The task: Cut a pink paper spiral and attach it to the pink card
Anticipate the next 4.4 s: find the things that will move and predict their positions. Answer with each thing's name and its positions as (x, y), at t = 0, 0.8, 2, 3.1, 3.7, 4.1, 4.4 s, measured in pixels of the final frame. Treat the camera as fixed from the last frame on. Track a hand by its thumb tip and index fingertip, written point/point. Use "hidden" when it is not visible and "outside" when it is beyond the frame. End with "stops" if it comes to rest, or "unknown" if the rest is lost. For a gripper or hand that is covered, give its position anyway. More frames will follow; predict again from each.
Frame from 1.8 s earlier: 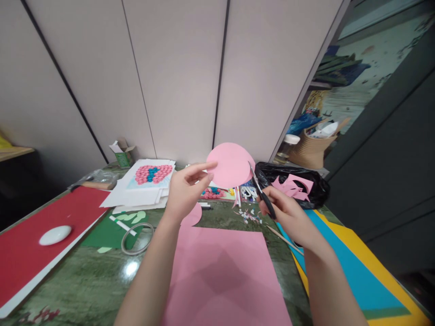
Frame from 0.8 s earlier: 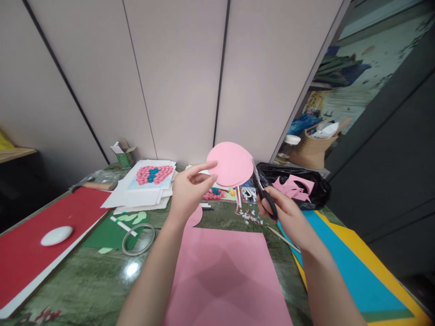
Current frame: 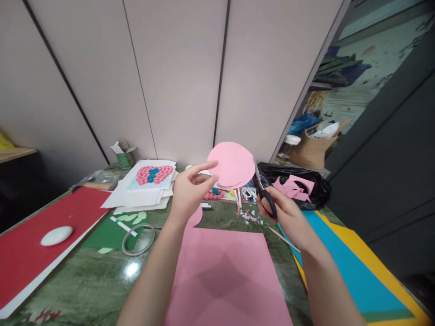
pink paper circle: (231, 165) (232, 167) (230, 167) (227, 167) (239, 187) (240, 191) (239, 191)
black-handled scissors: (262, 190) (263, 192) (263, 192) (280, 189) (285, 184) stops
left hand: (217, 178)/(215, 164) (218, 178)/(217, 163) (215, 178)/(216, 162) (211, 178)/(214, 162) (220, 189)/(229, 176) (222, 191)/(231, 180) (220, 192)/(230, 180)
right hand: (263, 201)/(264, 210) (263, 199)/(263, 210) (263, 203)/(265, 212) (280, 196)/(284, 208) (265, 195)/(270, 189) (261, 197)/(267, 193) (263, 194)/(271, 191)

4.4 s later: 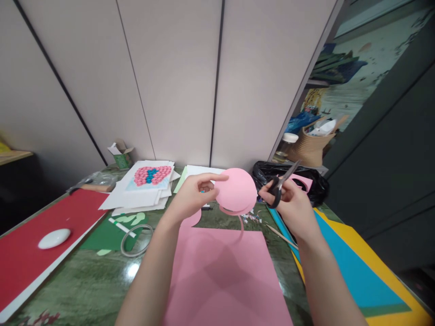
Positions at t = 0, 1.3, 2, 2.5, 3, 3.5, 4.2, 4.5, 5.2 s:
pink paper circle: (236, 190) (225, 171) (221, 164) (230, 173) (229, 172) (229, 171) (226, 170) (226, 169) (231, 170)
black-handled scissors: (279, 185) (270, 182) (256, 199) (258, 196) stops
left hand: (217, 192)/(227, 179) (210, 179)/(214, 166) (212, 175)/(209, 160) (218, 181)/(218, 167) (218, 181)/(217, 165) (217, 180)/(216, 165) (213, 177)/(214, 170) (212, 175)/(213, 167) (221, 183)/(218, 163)
right hand: (260, 192)/(267, 189) (263, 188)/(262, 188) (255, 203)/(253, 214) (255, 202)/(252, 211) (253, 201)/(254, 211) (252, 201)/(256, 212) (254, 203)/(260, 215) (255, 203)/(261, 216) (250, 200)/(252, 208)

